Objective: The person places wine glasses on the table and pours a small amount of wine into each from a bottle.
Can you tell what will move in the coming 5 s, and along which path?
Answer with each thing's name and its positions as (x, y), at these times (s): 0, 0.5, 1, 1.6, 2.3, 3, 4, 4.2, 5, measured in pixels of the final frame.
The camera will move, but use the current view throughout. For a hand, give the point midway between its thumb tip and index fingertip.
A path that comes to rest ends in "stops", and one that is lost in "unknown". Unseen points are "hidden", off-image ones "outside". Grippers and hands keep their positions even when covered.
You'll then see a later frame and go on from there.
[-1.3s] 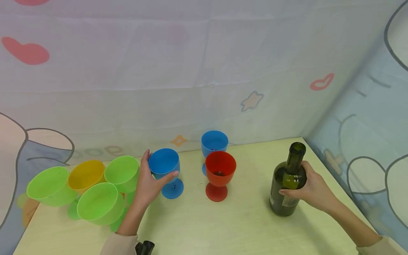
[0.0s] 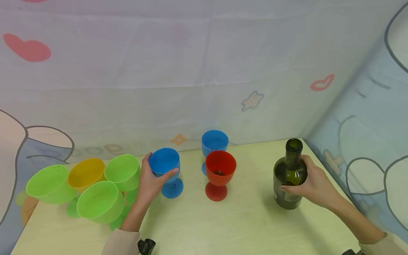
blue plastic goblet: (166, 171) (170, 177) (182, 187) (198, 194) (210, 198) (211, 200) hidden hidden hidden
dark green wine bottle: (289, 177) (289, 176) (280, 175) (279, 184) (282, 181) (283, 177) (285, 172) (285, 172) hidden
left hand: (164, 159) (168, 163) (181, 174) (197, 183) (209, 190) (209, 191) unknown
right hand: (281, 170) (278, 170) (274, 174) (264, 180) (263, 180) (262, 177) (263, 172) (262, 171) unknown

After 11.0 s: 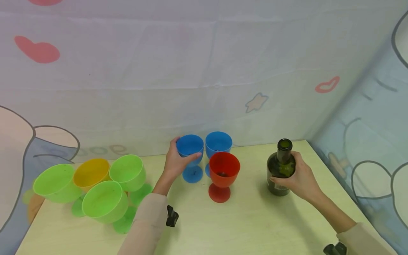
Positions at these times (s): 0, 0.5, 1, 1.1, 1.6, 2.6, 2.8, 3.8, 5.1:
dark green wine bottle: (280, 169) (281, 169) (280, 170) (280, 170) (281, 169) (283, 170) (282, 170) (281, 170) (270, 174)
green plastic goblet: (110, 205) (110, 205) (110, 205) (110, 205) (110, 205) (110, 206) (111, 206) (123, 208) (176, 202)
left hand: (189, 143) (188, 142) (180, 154) (179, 156) (159, 172) (104, 195) (104, 195) (121, 196) (178, 190)
right hand: (274, 163) (275, 162) (273, 164) (273, 163) (275, 163) (276, 163) (276, 163) (274, 163) (265, 172)

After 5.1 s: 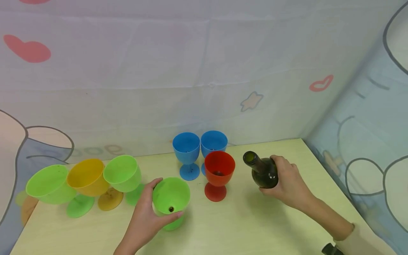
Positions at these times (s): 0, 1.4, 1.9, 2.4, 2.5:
dark green wine bottle: (265, 173) (277, 182) (280, 180) (280, 177) hidden
green plastic goblet: (171, 201) (204, 203) (206, 204) (205, 204) hidden
left hand: (173, 190) (203, 196) stops
right hand: (260, 171) (257, 179) (259, 175) (258, 174) unknown

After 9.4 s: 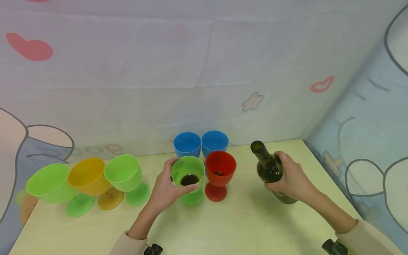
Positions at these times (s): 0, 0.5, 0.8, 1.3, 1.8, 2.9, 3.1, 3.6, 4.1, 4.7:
green plastic goblet: (127, 178) (127, 178) (127, 178) (127, 178) (127, 178) (127, 178) (127, 178) (127, 178) (127, 180) (141, 184)
left hand: (187, 168) (187, 165) (188, 164) (187, 165) (172, 172) (125, 166) (126, 166) (125, 166) (126, 168) (141, 171)

